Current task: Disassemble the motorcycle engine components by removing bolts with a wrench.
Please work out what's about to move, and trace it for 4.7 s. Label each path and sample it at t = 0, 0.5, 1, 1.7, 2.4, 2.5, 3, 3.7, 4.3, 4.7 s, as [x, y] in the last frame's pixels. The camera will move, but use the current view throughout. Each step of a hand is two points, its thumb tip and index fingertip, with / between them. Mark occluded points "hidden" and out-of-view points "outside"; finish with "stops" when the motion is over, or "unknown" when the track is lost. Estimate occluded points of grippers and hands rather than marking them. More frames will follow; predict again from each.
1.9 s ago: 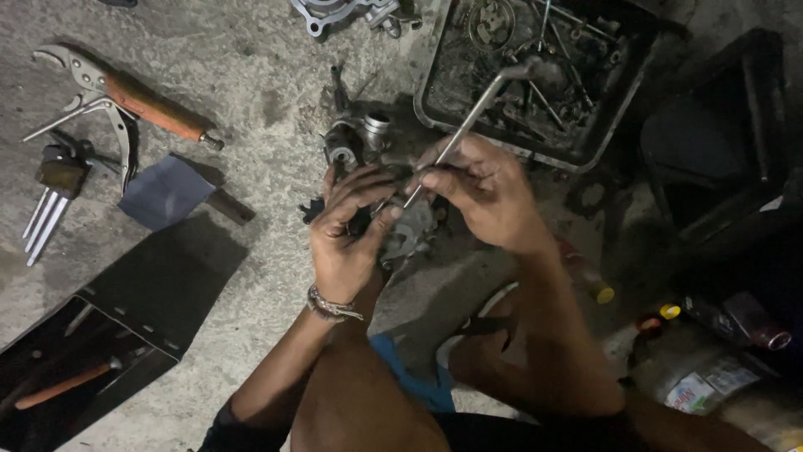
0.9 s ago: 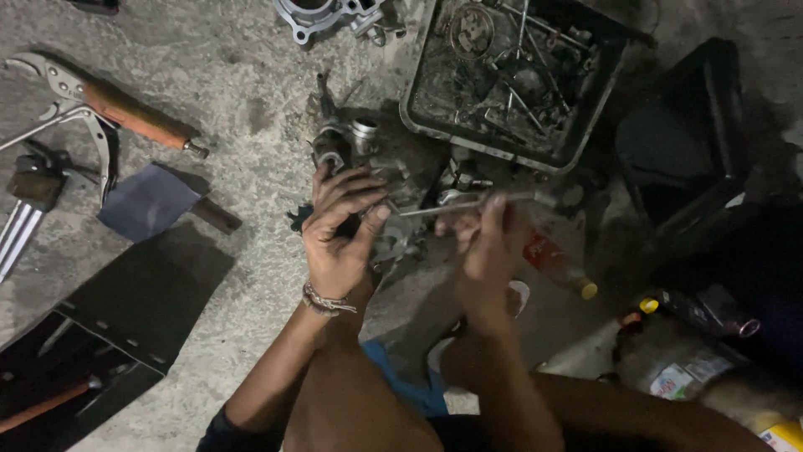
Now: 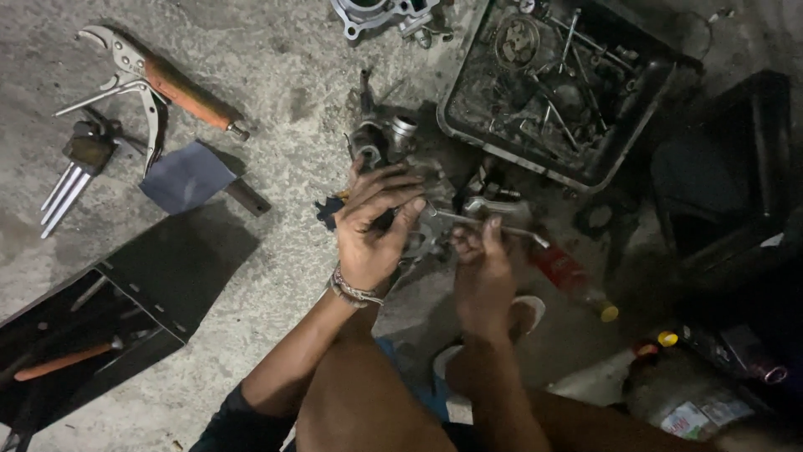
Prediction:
long offset ring wrench: [489, 226] [507, 156] [506, 134] [533, 202] [486, 122] [488, 123] [511, 176] [545, 200] [540, 198] [538, 194]
left hand: [425, 195]/[424, 189] [425, 200]/[422, 196] [431, 198]/[427, 192] [437, 215]/[416, 184] [438, 208]/[421, 185] [437, 207]/[422, 185] [433, 207]/[423, 186] [430, 204]/[424, 187] [424, 192]/[427, 198] [424, 191]/[432, 188]
right hand: [495, 213]/[475, 218] [496, 159]/[492, 138] [446, 176]/[467, 161] [519, 198]/[503, 198] [447, 165]/[449, 159] [446, 165]/[450, 160] [475, 182]/[477, 197] [530, 203]/[516, 195] [520, 201]/[508, 195] [515, 206]/[503, 203]

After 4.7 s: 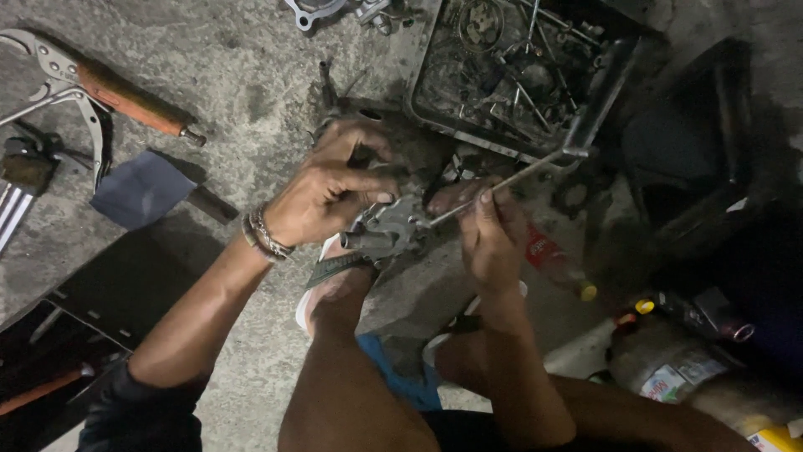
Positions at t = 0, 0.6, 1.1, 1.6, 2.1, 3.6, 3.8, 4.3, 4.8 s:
long offset ring wrench: [504, 185] [463, 184] [445, 189] [417, 218] [416, 211] [415, 203] [419, 208] [425, 202] [440, 196]
left hand: [387, 191]/[394, 187] [390, 198]/[393, 195] [387, 198]/[387, 194] [369, 248]/[353, 202] [365, 254]/[367, 231] [372, 246]/[371, 238] stops
right hand: [482, 199]/[470, 196] [473, 190]/[455, 196] [442, 206]/[439, 203] [383, 215]/[394, 204] [379, 212]/[401, 202] [383, 201]/[395, 193] [383, 206]/[399, 199] [383, 205]/[403, 191] [402, 214]/[422, 182]

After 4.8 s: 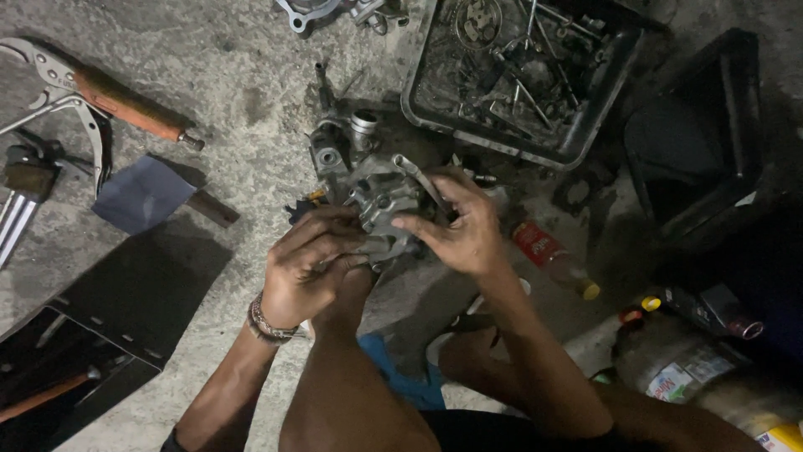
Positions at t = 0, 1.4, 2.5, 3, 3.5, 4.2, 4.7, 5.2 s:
long offset ring wrench: [437, 201] [469, 202] [410, 247] [419, 244] [469, 162] [456, 134] [472, 200] [472, 169]
left hand: [371, 252]/[364, 245] [390, 212]/[381, 197] [377, 201]/[375, 202] [357, 199]/[368, 200] [376, 207]/[370, 203] [381, 207]/[376, 201] [385, 204]/[379, 203] [384, 207]/[373, 200]
right hand: [399, 219]/[418, 187] [420, 209]/[429, 209] [408, 239]/[404, 241] [421, 237]/[412, 234] [396, 212]/[415, 200] [420, 202]/[399, 186] [400, 214]/[417, 204] [400, 218]/[407, 208]

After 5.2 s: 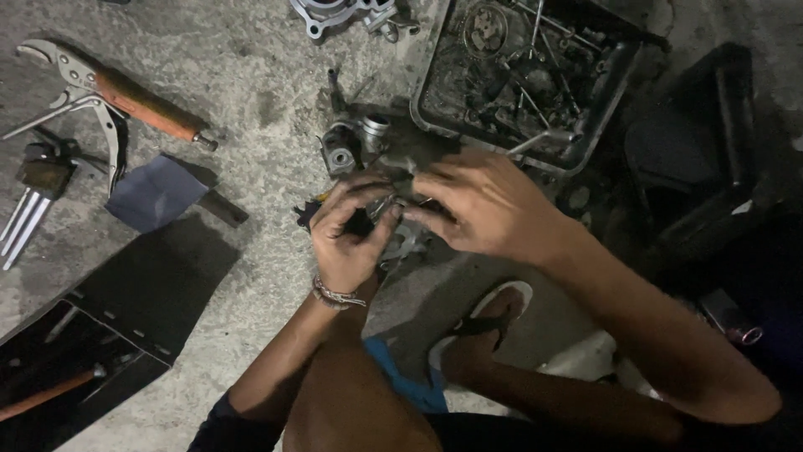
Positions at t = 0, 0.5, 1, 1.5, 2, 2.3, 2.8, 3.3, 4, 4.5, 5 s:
long offset ring wrench: [487, 163] [455, 123] [456, 123] [470, 134] [489, 148] [555, 145] outside hidden hidden hidden hidden
grey engine cylinder head: [380, 197] [379, 196] [377, 198] [378, 195] [378, 205] [398, 209] [407, 225] [402, 223] [400, 201] [413, 204] [399, 210]
left hand: [401, 199]/[391, 192] [401, 198]/[388, 193] [394, 198]/[391, 190] [396, 196]/[396, 191] [399, 195]/[400, 190] [411, 206]/[406, 199] [406, 215]/[408, 203] [392, 216]/[397, 213] [381, 232]/[393, 181] [382, 209]/[381, 162] [317, 215]/[410, 184]
right hand: [416, 211]/[423, 202] [415, 197]/[416, 192] [408, 196]/[401, 186] [405, 198]/[410, 201] [413, 211]/[416, 204] [466, 197]/[468, 180] [693, 220]/[701, 221] [620, 148]/[615, 148] [494, 134]/[519, 121] [547, 89]/[545, 67] [545, 169]/[537, 117]

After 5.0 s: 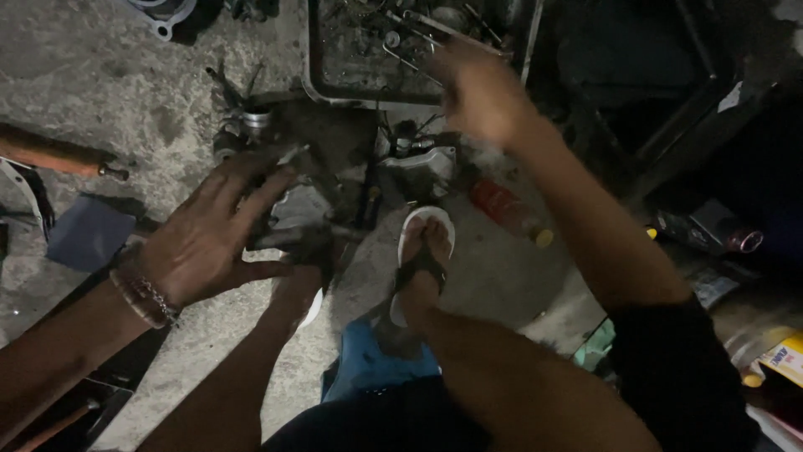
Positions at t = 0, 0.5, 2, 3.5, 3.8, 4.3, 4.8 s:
silver engine covers: [418, 169] [413, 167] outside outside outside [466, 20] [457, 62]
dark round metal cap: hidden hidden hidden [358, 190] outside outside [485, 55]
left hand: [208, 223]/[285, 170] [281, 258]/[263, 161] [292, 263]/[236, 171] [297, 241]/[294, 148] [225, 206]/[289, 154] [309, 115]/[322, 40] outside
right hand: [455, 115]/[431, 60] [425, 184]/[410, 172] [363, 41]/outside [351, 186]/[348, 162] [484, 4]/outside [468, 26]/outside [469, 90]/[483, 27]

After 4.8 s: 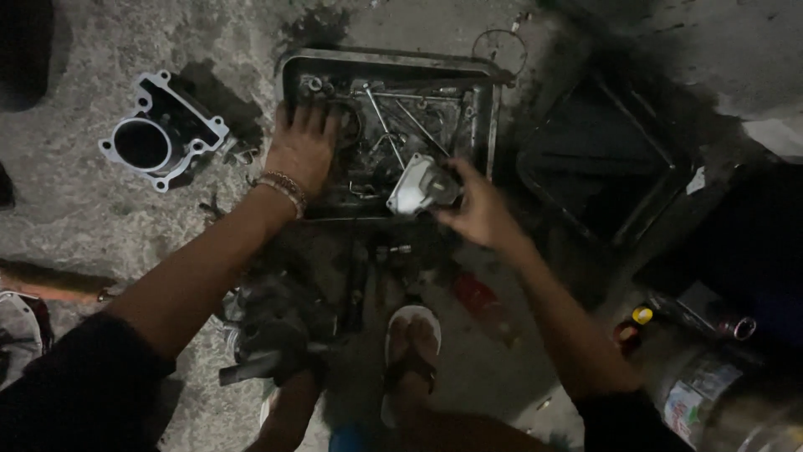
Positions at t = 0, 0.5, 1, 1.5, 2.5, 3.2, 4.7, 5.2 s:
silver engine covers: [420, 188] [399, 219] [375, 252] [354, 298] [347, 317] [346, 315] [492, 184] [479, 180]
dark round metal cap: [442, 187] [422, 220] [397, 253] [379, 298] [371, 319] [371, 314] [525, 184] [509, 180]
left hand: [327, 140]/[335, 111] [327, 134]/[336, 108] [344, 165]/[334, 111] [328, 140]/[335, 122] [399, 194]/[406, 179] [396, 146]/[397, 134] unknown
right hand: [430, 216]/[437, 165] [413, 261]/[415, 197] [396, 293]/[396, 230] [398, 319]/[384, 258] [381, 344]/[369, 281] [379, 345]/[365, 285] [493, 204]/[524, 161] [484, 200]/[511, 157]

